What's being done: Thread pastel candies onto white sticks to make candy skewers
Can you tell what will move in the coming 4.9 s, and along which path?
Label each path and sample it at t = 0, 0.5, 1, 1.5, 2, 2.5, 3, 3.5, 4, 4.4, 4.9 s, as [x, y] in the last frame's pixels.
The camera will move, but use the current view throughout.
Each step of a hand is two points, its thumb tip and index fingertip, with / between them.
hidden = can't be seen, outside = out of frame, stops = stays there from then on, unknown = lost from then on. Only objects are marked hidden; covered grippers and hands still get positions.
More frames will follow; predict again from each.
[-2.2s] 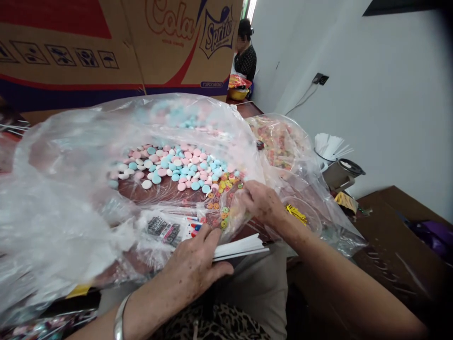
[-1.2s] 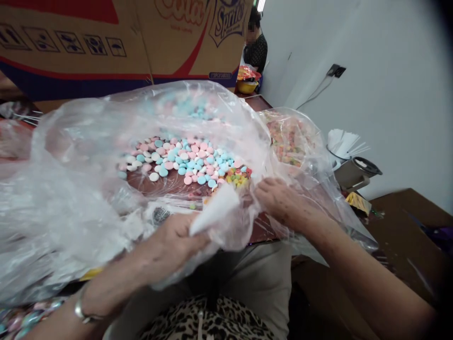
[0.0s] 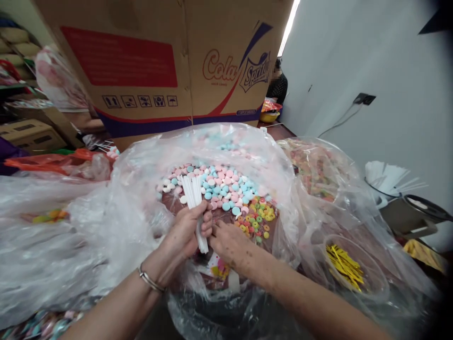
bundle of white sticks: [196, 210] [209, 222] [205, 224] [209, 227] [193, 228] stops
single white stick: hidden hidden hidden [223, 218] [209, 216] [204, 218] [209, 218] [206, 217] [209, 218] stops
left hand: [210, 201]/[211, 208] [213, 206]/[219, 215] [217, 209]/[220, 221] [224, 226]/[224, 254] [209, 227]/[209, 237] [205, 225]/[209, 240] [206, 226]/[206, 233] stops
right hand: [211, 240]/[206, 243] [241, 236]/[237, 210] [214, 262]/[215, 227] [220, 221]/[222, 234] [229, 207]/[227, 211] [212, 212]/[219, 222] [235, 206]/[230, 209] [231, 201]/[226, 203] [228, 208]/[223, 209] [222, 209]/[217, 210] [225, 212]/[220, 215]

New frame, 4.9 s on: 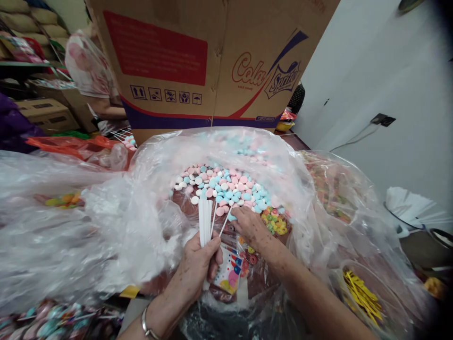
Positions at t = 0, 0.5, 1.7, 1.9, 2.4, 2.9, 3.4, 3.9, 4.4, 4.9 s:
bundle of white sticks: [205, 236] [208, 236] [211, 236] [211, 236] [200, 233] [201, 233] [199, 228] [196, 227] [198, 230] [199, 231]
single white stick: [226, 222] [229, 224] [229, 228] [227, 229] [219, 221] [219, 221] [214, 219] [215, 219] stops
blue round candy: hidden [241, 210] [236, 212] [234, 215] [217, 229] [217, 229] [212, 227] [210, 224] [214, 228] [216, 228]
blue round candy: hidden [242, 206] [237, 209] [236, 212] [217, 224] [218, 224] [213, 222] [211, 220] [215, 223] [216, 224]
left hand: [221, 235]/[218, 241] [222, 238]/[219, 244] [223, 241]/[220, 248] [222, 241]/[220, 249] [215, 236]/[212, 245] [216, 235]/[211, 241] [212, 237]/[213, 238] [211, 234]/[210, 241] [216, 234]/[211, 241] [217, 235]/[211, 241]
right hand: [237, 220]/[231, 222] [238, 208]/[239, 208] [240, 213]/[232, 205] [240, 215]/[230, 208] [242, 215]/[234, 206] [239, 223]/[238, 228] [230, 205]/[225, 205] [130, 157]/[122, 164] [251, 228]/[248, 234] [249, 236]/[248, 241]

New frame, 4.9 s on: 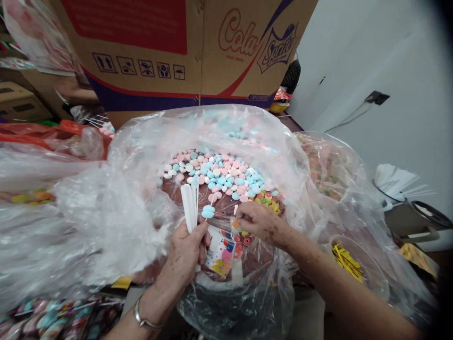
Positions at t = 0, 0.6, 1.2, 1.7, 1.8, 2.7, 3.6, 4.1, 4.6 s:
bundle of white sticks: [191, 218] [193, 218] [193, 218] [193, 219] [194, 218] [207, 222] [181, 219] [177, 229] [186, 229]
single white stick: [210, 206] [212, 206] [212, 206] [212, 206] [213, 206] [227, 215] [202, 202] [202, 208] [208, 212]
blue round candy: [208, 214] [209, 215] [210, 215] [210, 215] [210, 215] [222, 223] [200, 214] [198, 224] [202, 225]
blue round candy: [209, 210] [210, 210] [210, 210] [211, 210] [211, 210] [224, 219] [200, 209] [199, 218] [204, 221]
orange gummy ring: [236, 224] [235, 224] [233, 225] [234, 218] [234, 217] [237, 202] [202, 203] [202, 210] [207, 214]
left hand: [209, 221]/[204, 227] [210, 221]/[205, 228] [210, 221]/[206, 229] [210, 222]/[206, 229] [210, 221]/[206, 229] [220, 231]/[216, 237] [203, 219]/[198, 229] [201, 229]/[196, 242] [202, 230]/[198, 242]
right hand: [243, 220]/[242, 224] [234, 224]/[233, 229] [236, 221]/[235, 227] [231, 225]/[234, 231] [233, 226]/[234, 232] [236, 206]/[236, 200] [222, 199]/[216, 198] [214, 199]/[210, 202] [220, 194]/[218, 195]

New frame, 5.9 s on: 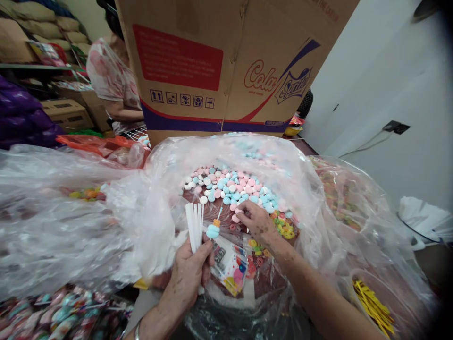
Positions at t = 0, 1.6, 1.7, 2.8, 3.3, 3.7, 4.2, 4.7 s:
bundle of white sticks: [196, 238] [208, 238] [209, 237] [206, 238] [201, 237] stops
single white stick: [217, 221] [228, 228] [228, 228] [226, 229] [222, 226] stops
blue round candy: [212, 234] [222, 238] [222, 238] [221, 237] [215, 238] stops
blue round candy: [214, 230] [224, 234] [224, 234] [222, 233] [217, 234] stops
orange gummy ring: [217, 223] [228, 229] [228, 228] [227, 228] [219, 232] stops
pink round candy: [236, 218] [236, 214] [236, 215] [230, 222] [221, 228] stops
pink round candy: [239, 211] [238, 211] [238, 210] [232, 218] [223, 224] stops
left hand: [213, 239]/[208, 245] [220, 244]/[217, 253] [220, 244]/[217, 254] [219, 244]/[216, 251] [217, 239]/[213, 253] stops
right hand: [240, 213]/[238, 214] [238, 210]/[237, 208] [237, 210]/[235, 208] [235, 220]/[227, 214] [236, 221]/[226, 212] [235, 228]/[231, 231] [241, 221]/[238, 226] [236, 231]/[232, 233]

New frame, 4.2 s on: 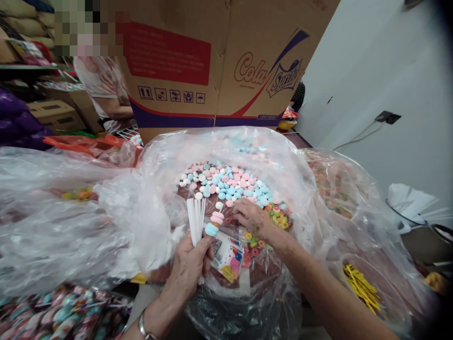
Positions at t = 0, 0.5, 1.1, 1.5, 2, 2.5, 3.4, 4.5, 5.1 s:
bundle of white sticks: [196, 231] [196, 232] [204, 233] [203, 233] [203, 233] [203, 231] [201, 233] [205, 235] [192, 234]
single white stick: [217, 220] [217, 220] [224, 223] [223, 224] [223, 225] [219, 224] [221, 223] [226, 226] [214, 219]
blue round candy: [212, 228] [213, 228] [218, 232] [218, 231] [218, 232] [215, 232] [216, 231] [220, 233] [210, 229]
orange gummy ring: [215, 224] [215, 224] [222, 228] [221, 227] [221, 228] [217, 228] [219, 227] [224, 229] [213, 225]
pink round candy: [217, 220] [217, 220] [224, 224] [224, 224] [224, 224] [219, 224] [222, 223] [226, 225] [215, 220]
pink round candy: [218, 215] [219, 216] [226, 221] [226, 221] [226, 220] [222, 220] [224, 218] [228, 221] [216, 216]
green gummy ring: hidden hidden hidden hidden hidden hidden hidden [233, 215] [218, 209]
right hand: [236, 215]/[233, 219] [231, 224]/[227, 226] [231, 213]/[230, 207] [235, 213]/[229, 214] [238, 206]/[231, 206] [158, 164]/[157, 167] [262, 230]/[264, 239] [239, 218]/[228, 216] [235, 205]/[229, 207]

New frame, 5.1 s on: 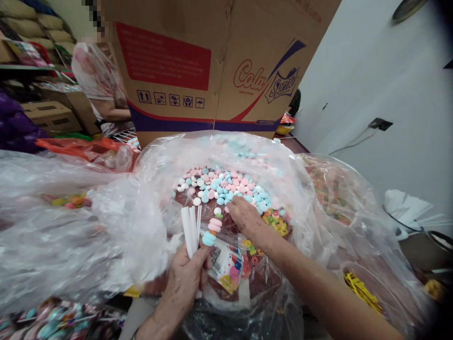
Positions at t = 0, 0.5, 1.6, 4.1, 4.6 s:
bundle of white sticks: [191, 242] [186, 241] [198, 241] hidden [206, 247]
pale pink round candy: [228, 209] [219, 209] [228, 211] hidden hidden
clear plastic bag of gummies: [343, 208] [343, 208] [343, 208] [353, 217] [346, 213]
right hand: [235, 211]/[229, 213] [221, 208]/[218, 208] [230, 211]/[230, 207] [396, 243]/[379, 230] [366, 216]/[356, 213]

